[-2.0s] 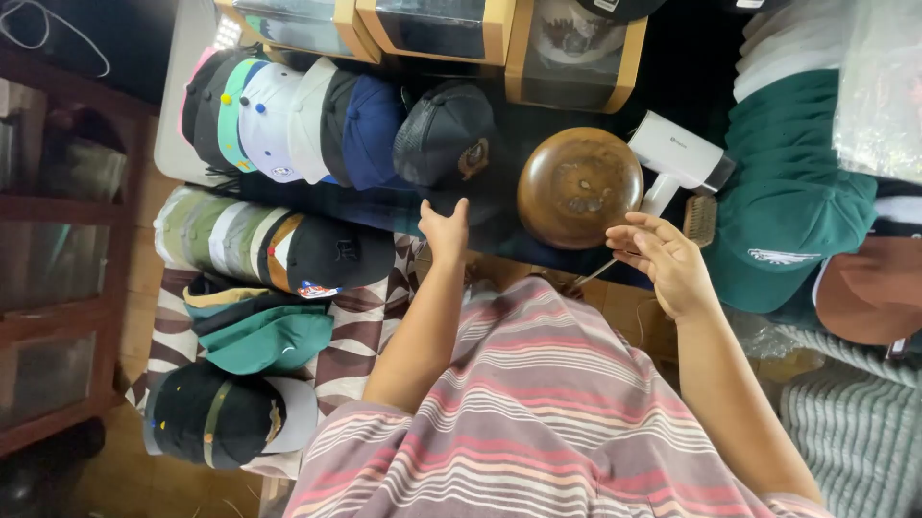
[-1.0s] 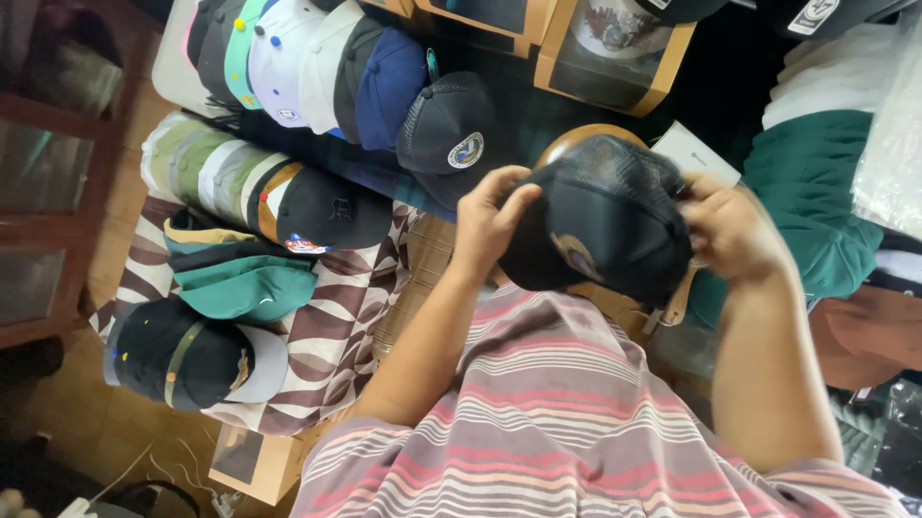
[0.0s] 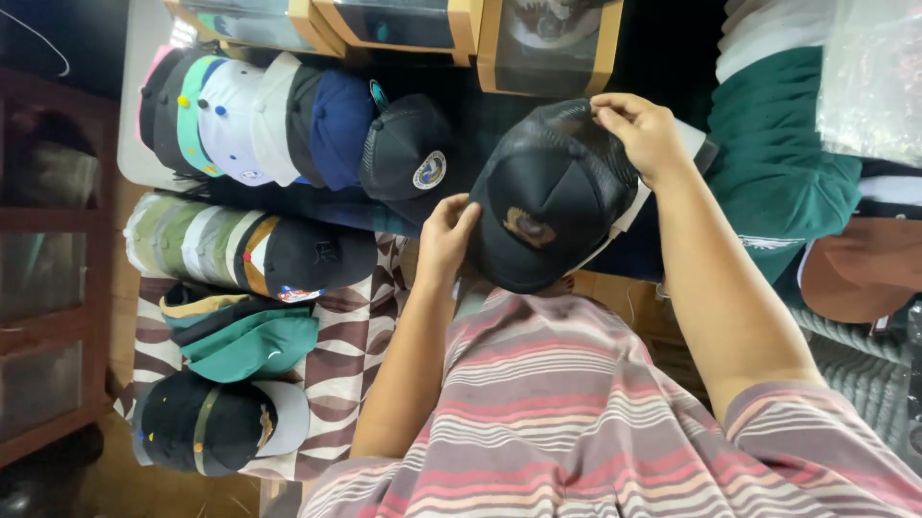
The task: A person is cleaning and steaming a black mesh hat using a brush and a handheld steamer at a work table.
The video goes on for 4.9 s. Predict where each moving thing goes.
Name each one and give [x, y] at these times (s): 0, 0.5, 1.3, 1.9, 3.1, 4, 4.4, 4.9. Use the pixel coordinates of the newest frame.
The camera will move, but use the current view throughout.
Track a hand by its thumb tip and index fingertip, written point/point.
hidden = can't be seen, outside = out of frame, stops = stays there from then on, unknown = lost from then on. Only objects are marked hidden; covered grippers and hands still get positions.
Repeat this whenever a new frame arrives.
wooden bristle brush: [679, 247] [679, 247] [679, 247] [679, 247] [643, 213] [625, 132] [636, 190] [622, 178]
left hand: [476, 207]/[471, 199] [521, 247]/[492, 239] [580, 139]/[580, 120] [501, 242]/[495, 222] [563, 240]/[508, 157] [561, 236]/[497, 156] [566, 240]/[508, 151] [561, 262]/[534, 150]
right hand: [601, 114]/[592, 103] [585, 101]/[563, 114] [617, 173]/[622, 151] [625, 232]/[642, 231] [655, 264]/[659, 232] [646, 167]/[642, 145] [636, 229]/[645, 211] [610, 221]/[633, 198]

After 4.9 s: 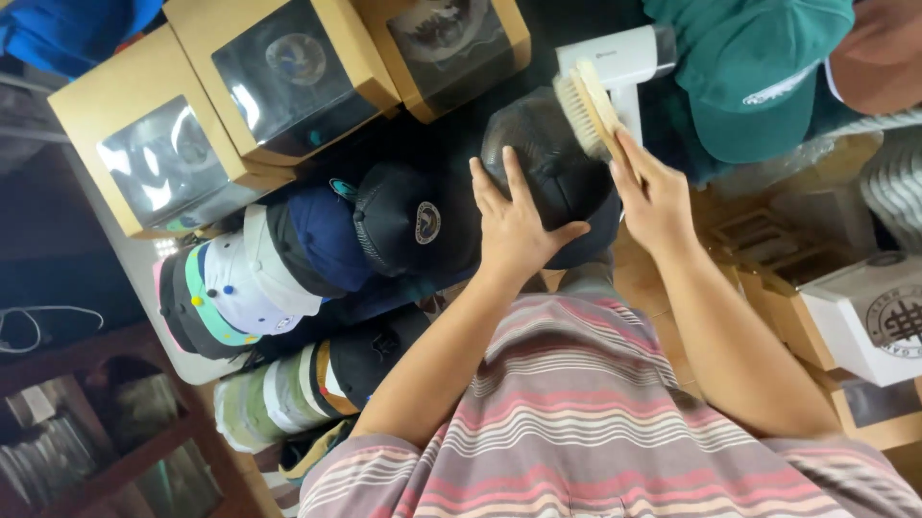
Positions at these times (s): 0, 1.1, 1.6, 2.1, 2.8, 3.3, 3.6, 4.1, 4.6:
wooden bristle brush: [599, 121] [620, 254] [583, 210] [625, 236] [629, 215] [580, 186] [537, 158] [627, 207] [591, 188]
left hand: [592, 230]/[502, 148] [564, 239]/[504, 150] [561, 241]/[504, 152] [562, 242]/[504, 153] [561, 242]/[505, 154] [557, 241]/[506, 159] [559, 236]/[512, 166] [559, 242]/[506, 159] [555, 216]/[511, 161]
right hand: [613, 164]/[621, 130] [631, 294]/[638, 265] [600, 257]/[596, 226] [621, 280]/[634, 249] [631, 265]/[641, 233] [599, 230]/[602, 197] [571, 190]/[572, 160] [622, 253]/[637, 221] [610, 226]/[615, 197]

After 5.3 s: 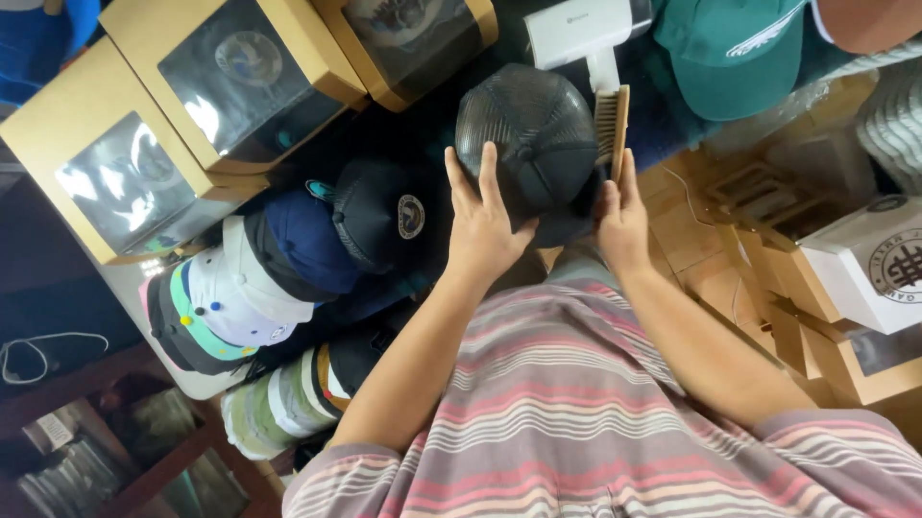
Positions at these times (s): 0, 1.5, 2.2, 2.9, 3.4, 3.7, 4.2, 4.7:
wooden bristle brush: [615, 140] hidden [608, 177] [628, 200] [618, 172] [568, 248] [602, 219] [511, 196]
left hand: [533, 225]/[485, 142] [549, 199]/[481, 139] [549, 205]/[481, 144] [550, 204]/[480, 144] [547, 209]/[479, 144] [549, 208]/[483, 141] [483, 206]/[453, 173] [517, 230]/[473, 191]
right hand: [610, 186]/[627, 151] [532, 256]/[528, 254] [616, 231]/[629, 193] [643, 242]/[648, 208] [615, 223]/[630, 189] [587, 272]/[569, 261] [634, 251]/[622, 237] [567, 201]/[533, 189]

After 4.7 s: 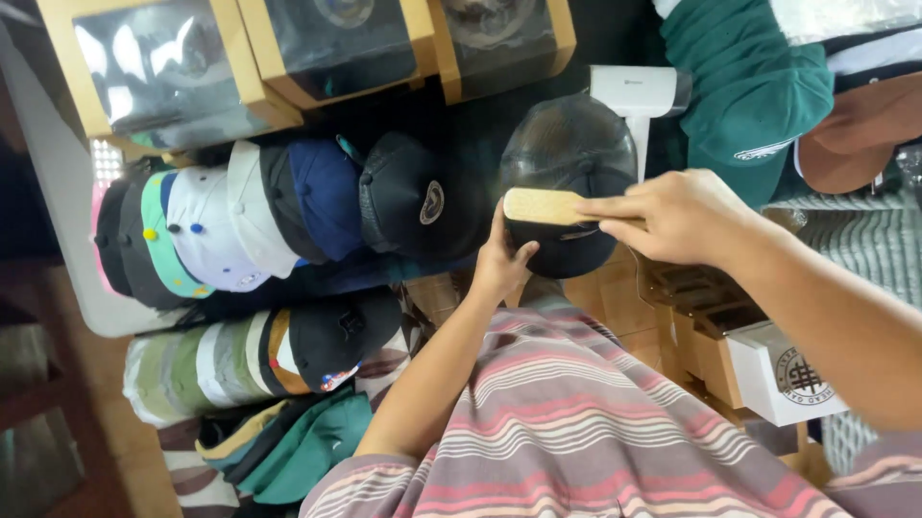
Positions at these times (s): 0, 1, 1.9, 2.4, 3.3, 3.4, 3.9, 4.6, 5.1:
black mesh cap with gold emblem: [569, 178] [573, 182] [568, 188] [564, 206] [565, 192] [571, 187] [568, 174] [577, 176] [588, 206]
wooden bristle brush: [559, 207] [563, 80] [557, 101] [564, 118] [575, 148] [637, 99] [534, 213] [620, 279] [664, 273]
left hand: [534, 245]/[502, 197] [536, 244]/[526, 239] [533, 242]/[523, 239] [535, 242]/[528, 247] [532, 240]/[527, 234] [531, 242]/[525, 236] [524, 243]/[519, 235] [515, 243]/[525, 232] [459, 371]/[457, 357]
right hand: [611, 225]/[580, 207] [601, 70]/[596, 59] [592, 113]/[585, 98] [520, 120]/[520, 110] [606, 176]/[621, 173] [671, 136]/[657, 114] [569, 242]/[583, 244] [664, 291]/[636, 280] [701, 291]/[684, 273]

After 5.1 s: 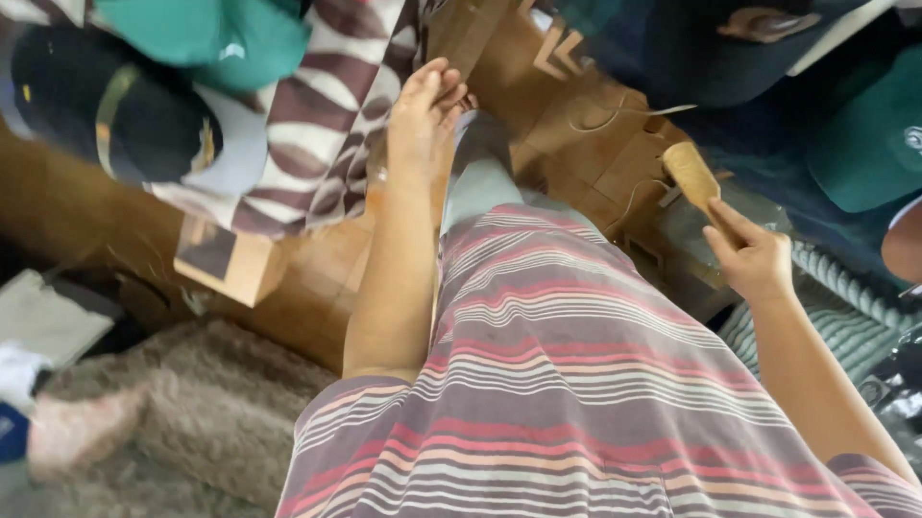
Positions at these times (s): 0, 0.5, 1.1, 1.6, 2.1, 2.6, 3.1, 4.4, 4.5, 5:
black mesh cap with gold emblem: [735, 43] [735, 43] [735, 43] outside outside outside outside outside outside outside
wooden bristle brush: [700, 187] [732, 121] [774, 126] [741, 125] [783, 75] [778, 85] [726, 73] [742, 119] [765, 125] [863, 83]
left hand: [434, 75]/[444, 62] [477, 160]/[484, 151] [660, 70]/[648, 23] [638, 27]/[644, 1] outside [585, 31]/[611, 34] [643, 36]/[640, 24] outside/[636, 20] [637, 0]/[632, 16] [638, 3]/[633, 8]
right hand: [711, 231]/[716, 204] [733, 171]/[746, 138] [726, 178]/[756, 149] [684, 172]/[723, 158] [726, 115]/[769, 113] [724, 130]/[767, 122] [659, 127]/[712, 112] [672, 155]/[719, 154] [693, 167]/[728, 169] [779, 139]/[801, 137]

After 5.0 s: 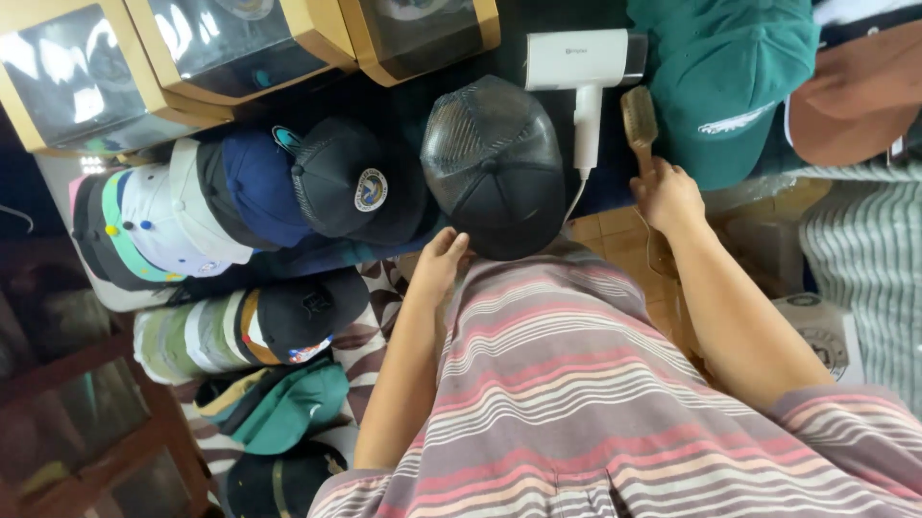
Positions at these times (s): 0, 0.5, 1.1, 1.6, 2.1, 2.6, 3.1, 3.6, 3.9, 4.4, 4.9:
black mesh cap with gold emblem: [493, 167] [512, 152] [519, 154] [492, 169] [474, 175] [476, 179] [480, 173] [489, 163] [501, 157] [508, 160] [514, 153]
white handheld steamer: [585, 65] [587, 54] [659, 4] [504, 50] [456, 48] [483, 61] [524, 66] [597, 71] [639, 117] [604, 62] [592, 14]
left hand: [469, 234]/[471, 230] [491, 142]/[454, 117] [522, 152]/[469, 124] [514, 188]/[434, 135] [505, 193]/[429, 135] [508, 197]/[427, 129] [505, 199]/[422, 123] [508, 192]/[420, 122] stops
right hand: [639, 188]/[653, 169] [568, 137]/[589, 113] [673, 116]/[686, 21] [600, 118]/[570, 36] [552, 102]/[532, 9] [571, 116]/[564, 22] [606, 160]/[603, 68] [634, 177]/[653, 93] [641, 207]/[675, 148] [635, 167]/[626, 111] [638, 73]/[622, 11]

